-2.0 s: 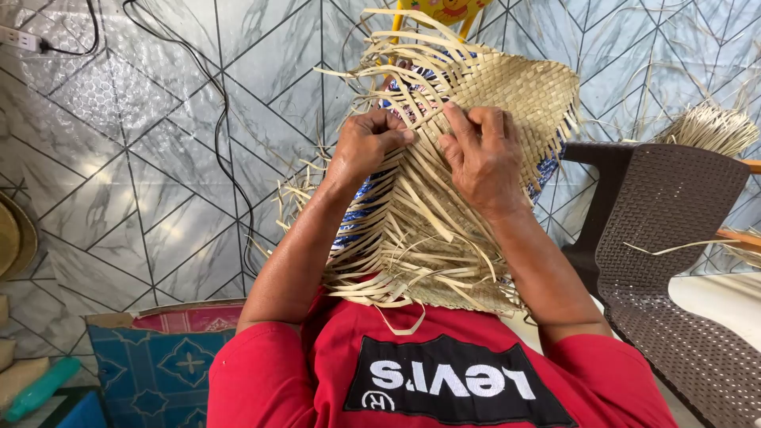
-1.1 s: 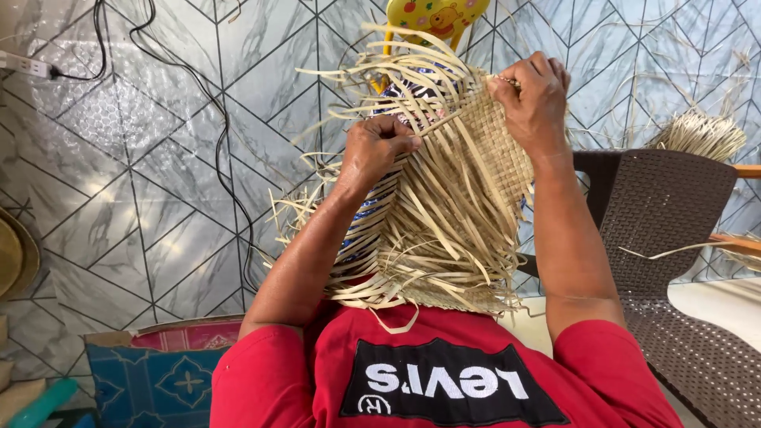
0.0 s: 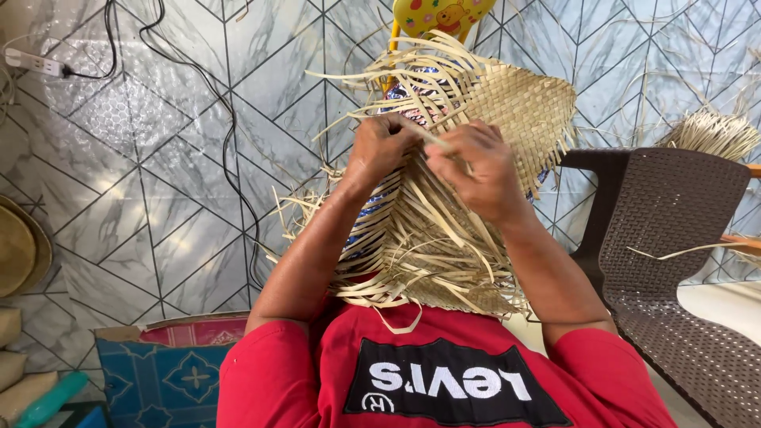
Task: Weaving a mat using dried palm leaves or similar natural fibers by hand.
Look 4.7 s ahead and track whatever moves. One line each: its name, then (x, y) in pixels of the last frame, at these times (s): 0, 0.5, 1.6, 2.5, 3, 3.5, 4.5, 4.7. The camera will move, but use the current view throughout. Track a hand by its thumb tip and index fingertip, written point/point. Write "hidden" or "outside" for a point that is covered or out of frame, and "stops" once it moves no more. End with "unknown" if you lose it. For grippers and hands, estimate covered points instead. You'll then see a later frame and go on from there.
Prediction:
left hand: (419, 133)/(419, 135) (413, 132)/(416, 133) (420, 133)/(414, 137) (429, 122)/(417, 132) (428, 113)/(421, 127) (437, 127)/(413, 133) (434, 120)/(432, 121) (431, 111)/(426, 127)
right hand: (431, 153)/(432, 156) (446, 142)/(451, 150) (439, 108)/(462, 125) (432, 155)/(455, 162) (437, 141)/(458, 146) (459, 111)/(450, 99) (460, 105)/(465, 104) (457, 145)/(462, 144)

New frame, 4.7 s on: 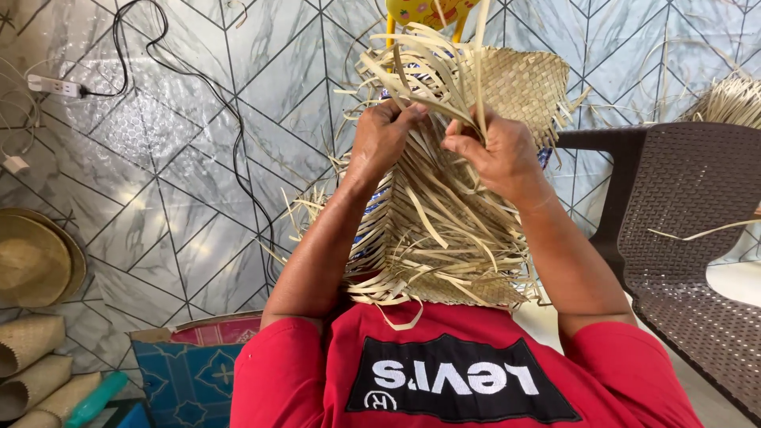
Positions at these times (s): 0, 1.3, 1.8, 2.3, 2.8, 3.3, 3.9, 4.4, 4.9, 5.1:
left hand: (422, 109)/(420, 124) (425, 120)/(415, 126) (425, 114)/(410, 127) (428, 96)/(419, 115) (429, 100)/(430, 105) (432, 111)/(429, 110) (429, 106)/(421, 102) (427, 101)/(420, 97) (434, 98)/(423, 93) (426, 94)/(418, 89)
right hand: (448, 140)/(453, 139) (438, 84)/(444, 84) (412, 84)/(421, 85) (446, 123)/(455, 128) (454, 116)/(461, 122) (428, 78)/(434, 95) (438, 82)/(457, 91) (459, 97)/(458, 99) (444, 92)/(442, 80) (450, 114)/(448, 98)

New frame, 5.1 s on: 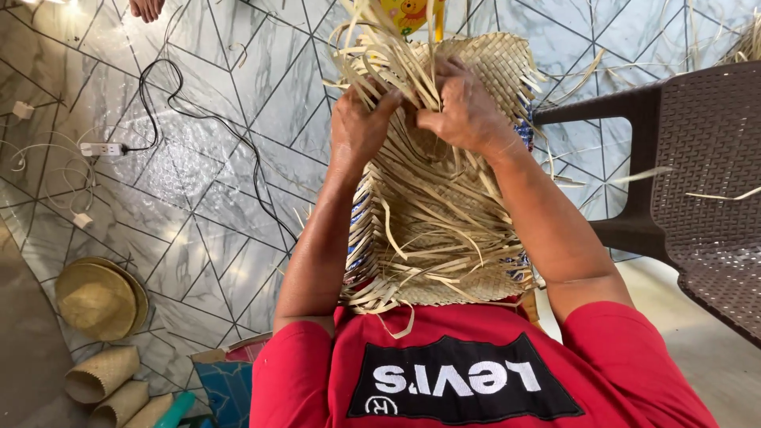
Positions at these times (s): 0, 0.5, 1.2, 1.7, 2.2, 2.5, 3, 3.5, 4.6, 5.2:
partly woven palm leaf mat: (440, 170) (444, 175) (460, 169) (448, 168) (436, 171) (435, 168) (427, 169) (437, 170) stops
left hand: (395, 99)/(387, 95) (396, 106)/(393, 91) (405, 99)/(394, 89) (406, 101)/(393, 91) (405, 97)/(395, 93) (337, 39)/(350, 46) (225, 16)/(246, 66) (376, 133)/(368, 125) (369, 132)/(369, 136) (371, 137)/(368, 136)
right hand: (423, 113)/(418, 98) (561, 111)/(648, 37) (427, 247)/(415, 193) (385, 185)/(393, 144) (378, 189)/(410, 122) (377, 184)/(412, 127) (383, 187)/(415, 130) (377, 136)/(393, 123) (413, 68)/(415, 81) (434, 48)/(446, 50)

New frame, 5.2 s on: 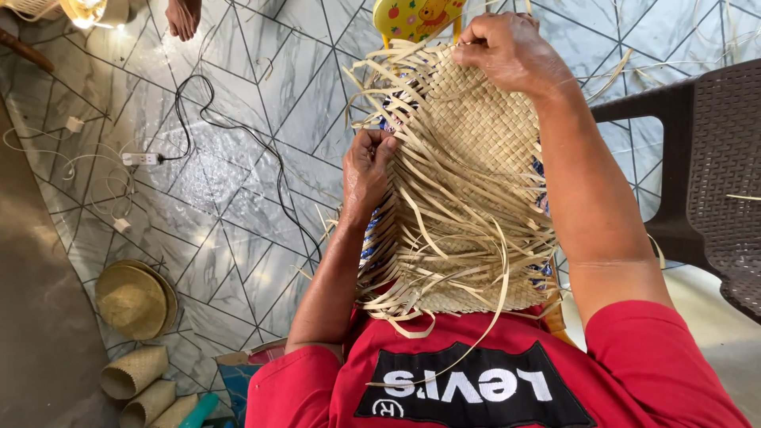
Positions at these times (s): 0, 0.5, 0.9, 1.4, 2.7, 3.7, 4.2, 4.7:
partly woven palm leaf mat: (461, 176) (463, 178) (463, 178) (464, 177) (460, 183) (457, 191) (465, 193) (472, 191)
left hand: (392, 143)/(389, 142) (395, 142)/(392, 145) (394, 146)/(393, 145) (395, 146)/(394, 143) (391, 126)/(391, 125) (384, 132)/(393, 147) (487, 201)/(477, 133) (482, 197)/(475, 131)
right hand: (455, 55)/(468, 57) (482, 34)/(477, 32) (489, 48)/(486, 44) (465, 56)/(471, 48) (479, 52)/(493, 65) (471, 133)/(469, 132) (554, 166)/(544, 157) (736, 193)/(753, 181)

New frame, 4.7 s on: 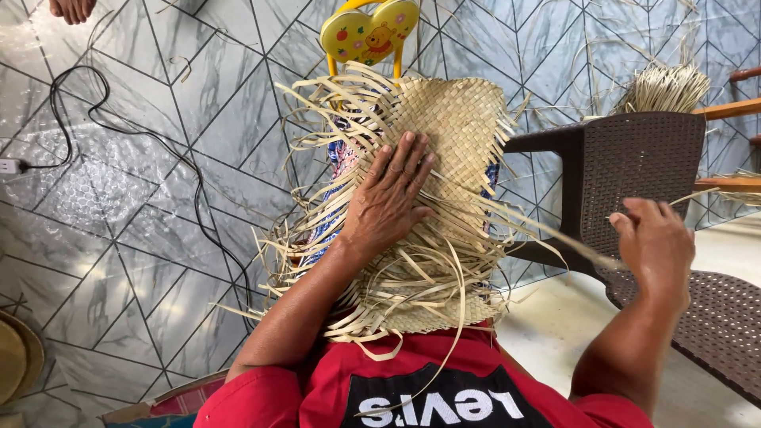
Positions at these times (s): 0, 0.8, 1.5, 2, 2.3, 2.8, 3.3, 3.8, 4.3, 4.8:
left hand: (434, 212)/(430, 150) (355, 145)/(352, 149) (374, 138)/(352, 112) (384, 126)/(358, 102) (388, 123)/(364, 99) (371, 221)/(363, 230) (381, 118)/(366, 119) (379, 123)/(365, 134) stops
right hand: (619, 214)/(628, 205) (388, 105)/(378, 117) (391, 112)/(388, 114) (388, 121)/(402, 128) (305, 345)/(305, 343) (438, 70)/(441, 60) (419, 73)/(432, 83) (427, 69)/(435, 78) (456, 58)/(436, 67) (439, 67)/(439, 74)

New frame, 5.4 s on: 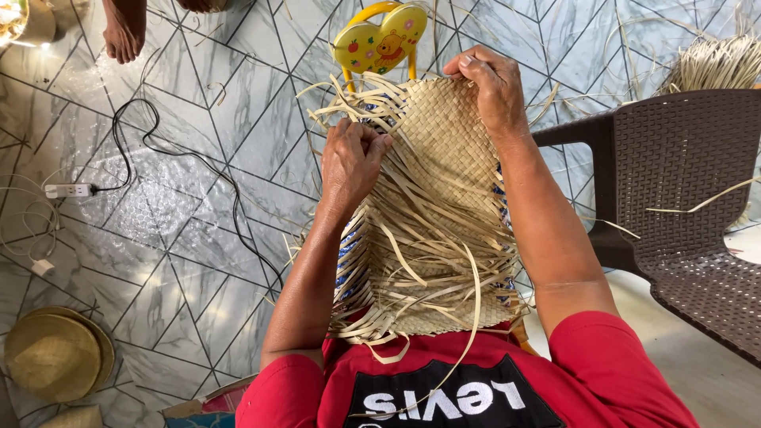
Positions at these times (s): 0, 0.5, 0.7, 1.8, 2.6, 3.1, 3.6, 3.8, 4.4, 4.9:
partly woven palm leaf mat: (428, 207) (427, 207) (427, 207) (421, 208) (423, 210) (429, 214) (434, 218) (435, 215) (447, 219) (452, 225)
left hand: (387, 141)/(376, 148) (390, 136)/(375, 144) (390, 136)/(375, 144) (368, 167)/(357, 175) (363, 176)/(363, 176) (367, 172)/(363, 176) (382, 163)/(376, 170) (389, 161)/(381, 165) (378, 167)/(373, 169) (380, 163)/(380, 167)
right hand: (466, 65)/(446, 74) (452, 79)/(449, 66) (449, 79)/(450, 66) (438, 84)/(452, 95) (437, 88)/(453, 99) (482, 85)/(485, 97) (471, 82)/(474, 86) (468, 79)/(480, 92) (465, 181)/(477, 141) (461, 181)/(479, 145)

